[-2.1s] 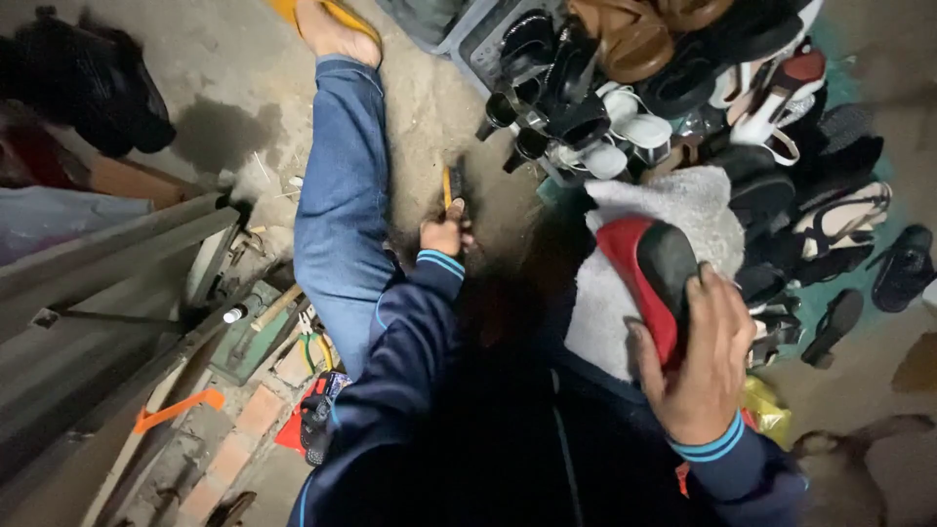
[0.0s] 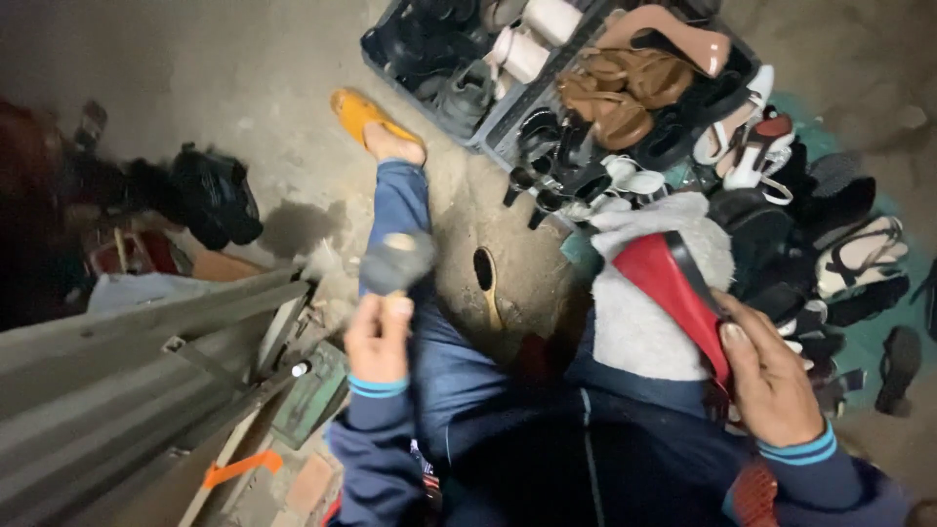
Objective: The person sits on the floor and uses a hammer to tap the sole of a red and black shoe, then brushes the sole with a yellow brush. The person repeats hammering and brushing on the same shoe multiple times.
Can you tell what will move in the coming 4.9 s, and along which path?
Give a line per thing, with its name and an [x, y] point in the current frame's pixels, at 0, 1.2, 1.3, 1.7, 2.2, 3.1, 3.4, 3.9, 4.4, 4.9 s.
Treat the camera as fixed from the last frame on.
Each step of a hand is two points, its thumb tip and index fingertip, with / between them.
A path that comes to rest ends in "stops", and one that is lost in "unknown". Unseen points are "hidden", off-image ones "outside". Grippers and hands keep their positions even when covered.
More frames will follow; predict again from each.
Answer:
red shoe with black sole: [676, 297] [702, 322] [701, 326] [698, 286] [693, 267] [666, 265] [644, 272] [677, 254] [710, 229] [732, 229]
mallet hammer with wooden handle: [395, 269] [624, 301] [616, 294] [648, 260] [657, 273] [632, 274] [618, 294] [663, 302] [674, 308] [668, 328]
left hand: [400, 303]/[400, 308] [605, 322]/[613, 298] [598, 321]/[603, 308] [626, 280]/[625, 261] [608, 301]/[623, 277] [618, 299]/[611, 314] [614, 315]/[610, 310] [648, 333]/[637, 298] [656, 339]/[653, 306] [643, 353]/[643, 315]
right hand: [727, 332]/[713, 300] [706, 352]/[727, 301] [700, 362]/[731, 304] [698, 320]/[734, 275] [675, 308]/[719, 255] [690, 297]/[710, 304] [698, 284]/[710, 288] [651, 198]/[655, 186] [727, 172]/[739, 155] [784, 180]/[787, 174]

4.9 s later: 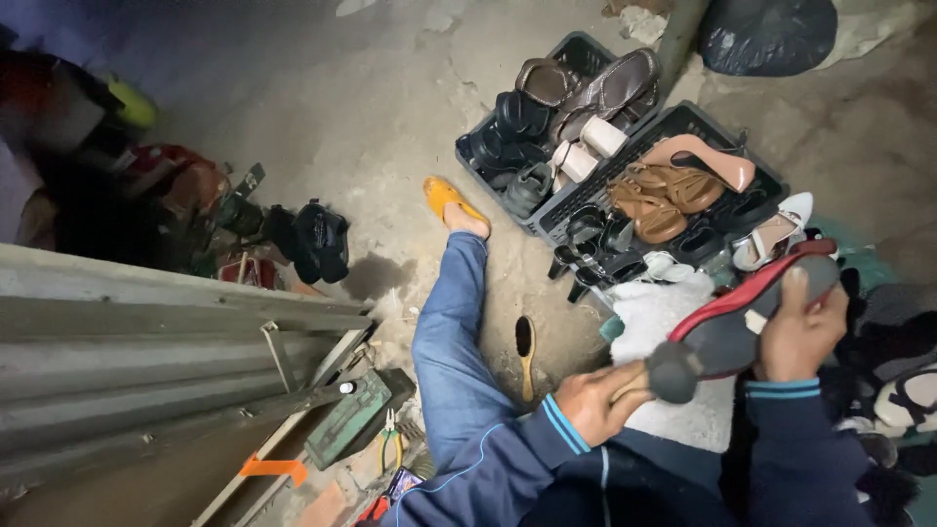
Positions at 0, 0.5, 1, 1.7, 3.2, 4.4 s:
red shoe with black sole: [754, 315] [748, 318] [725, 346] [711, 371] [705, 344] [698, 293]
mallet hammer with wooden handle: [668, 375] [657, 378] [634, 348] [628, 332] [643, 307] [638, 329]
left hand: [643, 394]/[646, 360] [638, 397]/[640, 363] [618, 370]/[619, 343] [618, 356]/[613, 331] [628, 328]/[624, 333] [625, 350]/[631, 341]
right hand: [801, 275]/[805, 271] [781, 373]/[750, 303] [738, 383]/[720, 316] [718, 411]/[724, 345] [705, 348]/[738, 301] [694, 290]/[729, 251]

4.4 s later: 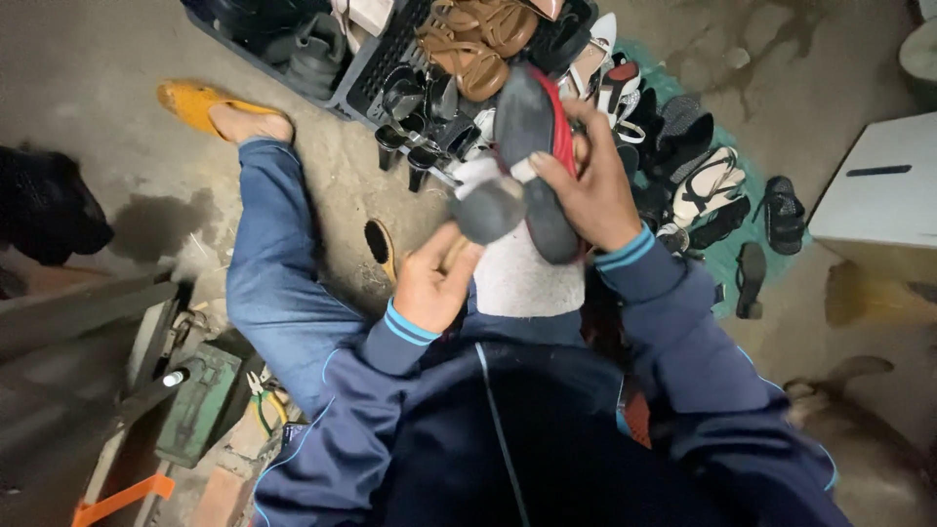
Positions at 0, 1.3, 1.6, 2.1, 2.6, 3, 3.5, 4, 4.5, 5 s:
red shoe with black sole: [536, 158] [548, 156] [551, 155] [592, 145] [595, 158] [574, 203] [565, 245] [566, 249] [549, 232] [542, 223]
mallet hammer with wooden handle: [485, 217] [532, 276] [529, 270] [534, 286] [505, 262] [470, 209] [507, 232] [469, 212] [487, 218] [483, 218]
left hand: [477, 244]/[481, 231] [496, 301]/[502, 272] [504, 299]/[506, 265] [510, 299]/[512, 263] [491, 284]/[491, 260] [527, 256]/[483, 229] [528, 271]/[492, 260] [459, 245]/[458, 228] [474, 241]/[477, 226] [472, 245]/[464, 212]
right hand: [532, 156]/[558, 101] [550, 146]/[575, 105] [558, 147]/[589, 108] [592, 136]/[650, 103] [616, 148]/[671, 124] [575, 195]/[639, 164] [557, 282]/[570, 219] [559, 261]/[573, 201] [531, 233]/[550, 168] [536, 244]/[559, 170]

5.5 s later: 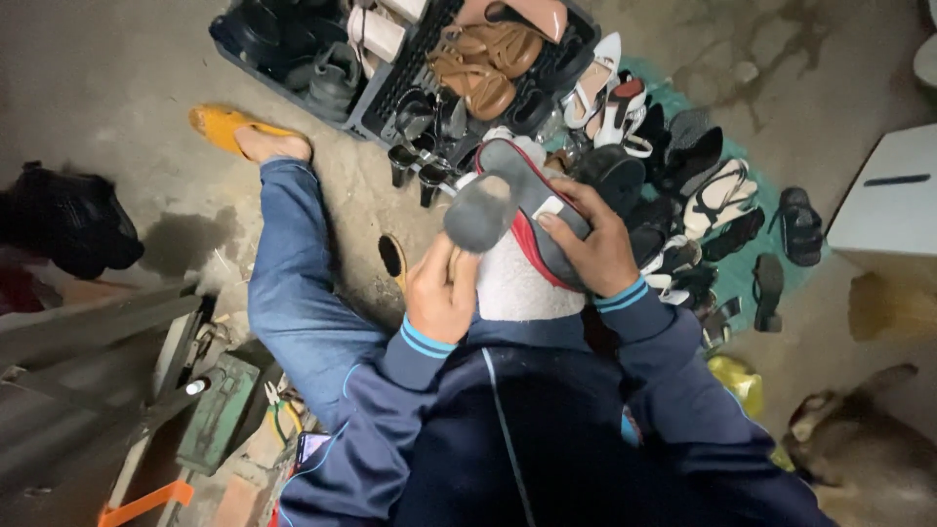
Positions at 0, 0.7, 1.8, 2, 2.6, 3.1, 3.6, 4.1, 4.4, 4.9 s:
red shoe with black sole: [539, 212] [527, 197] [530, 177] [528, 174] [556, 153] [574, 144] [588, 156] [585, 181] [583, 189] [573, 200]
mallet hammer with wooden handle: [477, 220] [477, 198] [489, 233] [507, 242] [487, 225] [506, 251] [508, 257] [467, 238] [468, 238] [484, 229]
left hand: [468, 246]/[471, 243] [471, 228]/[475, 237] [483, 263]/[478, 278] [485, 266]/[486, 278] [484, 257]/[482, 248] [487, 279]/[490, 261] [491, 280]/[487, 252] [460, 269]/[462, 258] [463, 264]/[465, 268] [473, 257]/[472, 235]
right hand: [540, 219]/[551, 180] [548, 185]/[548, 165] [551, 170]/[557, 151] [554, 170]/[560, 151] [557, 147]/[567, 158] [578, 137]/[578, 154] [585, 165]/[587, 157] [567, 195]/[576, 177] [558, 207]/[568, 190] [611, 221]/[622, 222]

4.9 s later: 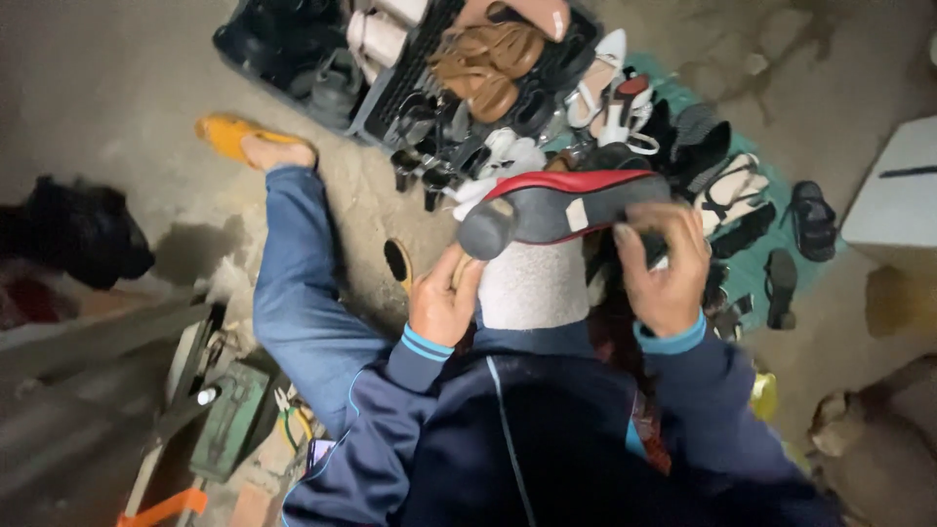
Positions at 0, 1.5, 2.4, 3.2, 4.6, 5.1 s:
red shoe with black sole: [574, 205] [542, 207] [532, 192] [541, 197] [556, 186] [550, 203]
mallet hammer with wooden handle: [485, 234] [485, 221] [496, 244] [503, 272] [493, 283] [519, 297]
left hand: [474, 263]/[473, 241] [480, 247]/[482, 239] [484, 265]/[492, 259] [494, 291]/[502, 286] [489, 311]/[489, 323] [501, 313]/[512, 294]
right hand: [613, 225]/[624, 226] [555, 226]/[563, 174] [562, 195]/[560, 166] [577, 195]/[569, 172] [597, 201]/[575, 222] [593, 207]/[565, 225]

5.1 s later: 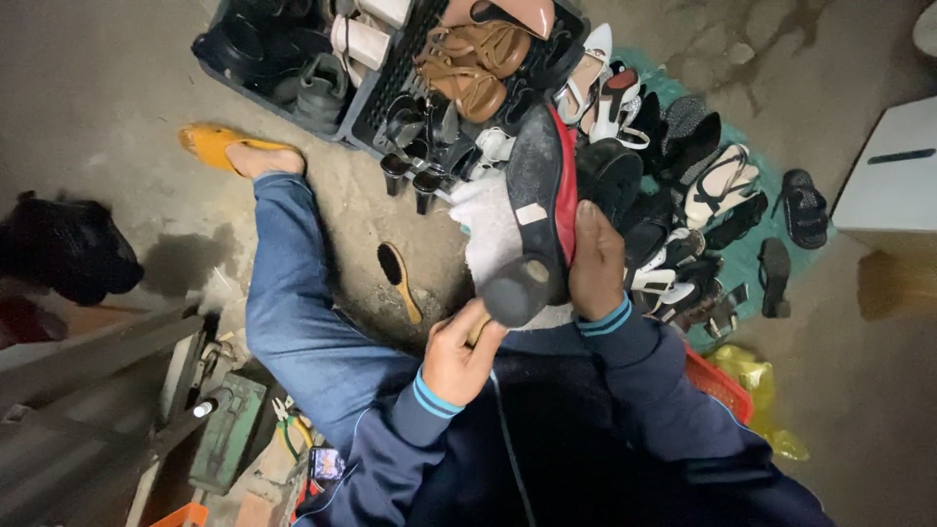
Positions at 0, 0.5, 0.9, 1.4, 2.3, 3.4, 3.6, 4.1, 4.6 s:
red shoe with black sole: [542, 198] [536, 218] [542, 229] [541, 280] [536, 273] [538, 244] [554, 266] [554, 254] [543, 226]
mallet hammer with wooden handle: [514, 296] [509, 271] [504, 258] [499, 249] [470, 215] [444, 190] [455, 191] [467, 208] [439, 214]
left hand: [496, 312]/[507, 293] [493, 297]/[505, 286] [489, 281]/[495, 262] [498, 276]/[502, 275] [466, 246]/[462, 268] [449, 225]/[449, 208] [452, 220]/[452, 224] [462, 241]/[464, 254] [449, 250]/[449, 272]
right hand: [586, 199]/[558, 218] [577, 217]/[555, 233] [580, 220]/[563, 248] [551, 283]/[551, 298] [555, 280]/[553, 293] [559, 224]/[553, 240] [573, 242]/[567, 261] [575, 239]/[572, 258] [570, 211]/[568, 229]

